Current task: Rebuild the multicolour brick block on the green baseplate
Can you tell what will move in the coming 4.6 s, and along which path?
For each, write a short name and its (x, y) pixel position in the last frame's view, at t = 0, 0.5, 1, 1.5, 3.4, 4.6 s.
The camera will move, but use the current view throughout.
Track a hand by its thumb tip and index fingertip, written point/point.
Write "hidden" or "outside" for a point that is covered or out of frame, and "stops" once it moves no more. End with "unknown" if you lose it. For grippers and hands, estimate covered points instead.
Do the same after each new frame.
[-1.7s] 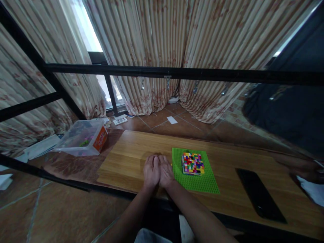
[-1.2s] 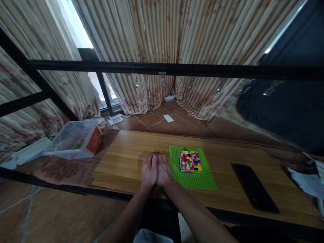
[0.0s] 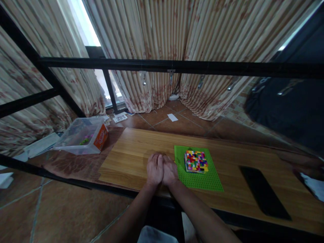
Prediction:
left hand: (161, 157)/(165, 157) (160, 157)/(165, 158) (159, 157)/(164, 156) (159, 157)/(164, 157) (150, 162)/(155, 163) (154, 168)/(156, 173)
right hand: (159, 164)/(158, 161) (160, 163)/(158, 162) (159, 164)/(158, 162) (160, 163)/(158, 162) (147, 162)/(146, 173) (166, 165)/(165, 162)

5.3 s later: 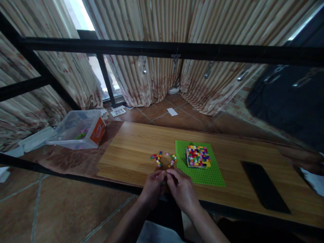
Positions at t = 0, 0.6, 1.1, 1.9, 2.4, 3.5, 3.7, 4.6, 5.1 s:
handful of small multicolour bricks: hidden hidden hidden hidden hidden (175, 173) (178, 179) (188, 201) (186, 205)
left hand: (168, 171)/(166, 179) (153, 159)/(154, 163) (153, 159)/(154, 162) (167, 158)/(167, 162) (189, 156)/(188, 155) (180, 163)/(183, 162) (177, 167)/(182, 164) (192, 187)/(194, 194) (197, 193)/(195, 199)
right hand: (169, 176)/(164, 178) (170, 153)/(164, 153) (174, 156)/(168, 154) (203, 161)/(201, 159) (201, 159)/(202, 158) (211, 172)/(207, 166) (204, 186)/(197, 180) (205, 196)/(196, 189) (199, 197)/(194, 194)

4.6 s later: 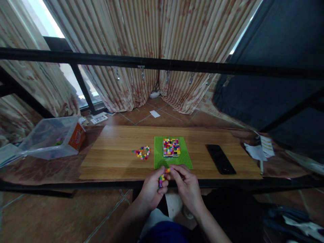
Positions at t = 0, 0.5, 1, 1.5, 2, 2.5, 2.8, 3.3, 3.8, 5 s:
handful of small multicolour bricks: (163, 178) (161, 182) (151, 169) (152, 171) (152, 170) (154, 169) (153, 171) stops
small yellow brick: hidden hidden (155, 162) (157, 163) (158, 163) (158, 162) (159, 162) (158, 162) (177, 150) (178, 148)
small orange brick: (168, 171) (168, 170) (177, 152) (174, 150) (173, 149) hidden hidden hidden hidden hidden
left hand: (165, 168)/(167, 172) (168, 171)/(168, 176) (155, 162)/(155, 165) (158, 162)/(157, 166) (158, 162)/(157, 167) (157, 161)/(157, 166) (157, 162)/(156, 167) (158, 162)/(156, 168) (157, 160)/(158, 164) (158, 161)/(159, 165)
right hand: (173, 170)/(168, 168) (170, 172)/(167, 173) (179, 153)/(176, 152) (175, 150)/(174, 150) (174, 150)/(174, 151) (172, 156)/(170, 156) (160, 164)/(157, 162) (160, 164)/(156, 163) (179, 151)/(176, 151) (180, 148)/(179, 149)

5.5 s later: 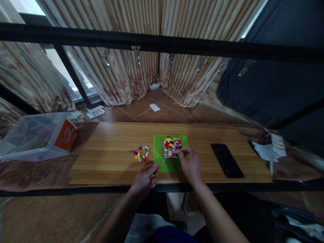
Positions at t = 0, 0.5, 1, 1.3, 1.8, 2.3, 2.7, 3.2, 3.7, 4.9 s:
handful of small multicolour bricks: (152, 178) (153, 177) (153, 177) (153, 178) (153, 178) (154, 178) (154, 178) (153, 178) (150, 173) (158, 173)
left hand: (158, 165)/(159, 169) (158, 165)/(159, 168) (158, 166)/(157, 172) (159, 165)/(161, 170) (160, 165)/(161, 170) (159, 166)/(161, 171) (159, 166)/(162, 171) (158, 165)/(161, 170) (151, 162)/(157, 163) (161, 167)/(161, 170)
right hand: (179, 150)/(180, 152) (176, 159)/(174, 161) (160, 168)/(156, 169) (178, 160)/(175, 158) (181, 153)/(178, 151) (183, 152)/(180, 148) (181, 150)/(182, 147) (182, 150)/(184, 145) (161, 175)/(156, 172) (166, 169)/(163, 165)

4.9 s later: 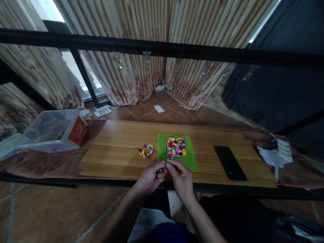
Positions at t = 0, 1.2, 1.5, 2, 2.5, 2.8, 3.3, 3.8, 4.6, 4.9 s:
handful of small multicolour bricks: (161, 169) (155, 164) stops
small magenta brick: hidden (159, 161) (159, 162) (159, 161) (159, 161) (159, 161) (159, 161) (159, 162) (179, 157) (187, 150)
left hand: (165, 163)/(164, 167) (159, 160)/(158, 163) (159, 160)/(159, 164) (159, 160)/(159, 163) (159, 159)/(159, 163) (159, 159)/(159, 164) (159, 160)/(159, 164) (159, 160)/(159, 165) stops
right hand: (169, 165)/(167, 162) (185, 152)/(184, 151) (185, 151)/(185, 150) (186, 150)/(186, 150) (186, 150)/(186, 150) (185, 150)/(185, 149) (184, 149)/(184, 149) (161, 165)/(158, 161) (180, 158)/(178, 158) (189, 152)/(186, 152)

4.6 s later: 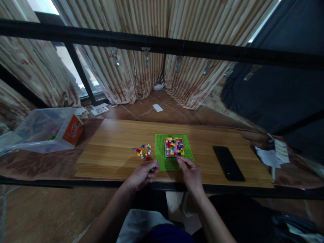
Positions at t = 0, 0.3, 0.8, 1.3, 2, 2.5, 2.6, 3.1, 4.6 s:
small magenta brick: (178, 158) (186, 151) (183, 150) (184, 150) (183, 149) hidden hidden hidden hidden
small lilac brick: (157, 165) (157, 164) (157, 165) (157, 164) (157, 165) (158, 165) (158, 164) (176, 158) hidden
right hand: (179, 159)/(176, 158) (188, 152)/(185, 152) (185, 152)/(182, 149) (187, 150)/(186, 147) (184, 149)/(183, 148) (166, 166)/(164, 161) (160, 168)/(158, 162) (177, 159)/(178, 158) (180, 161)/(180, 160)

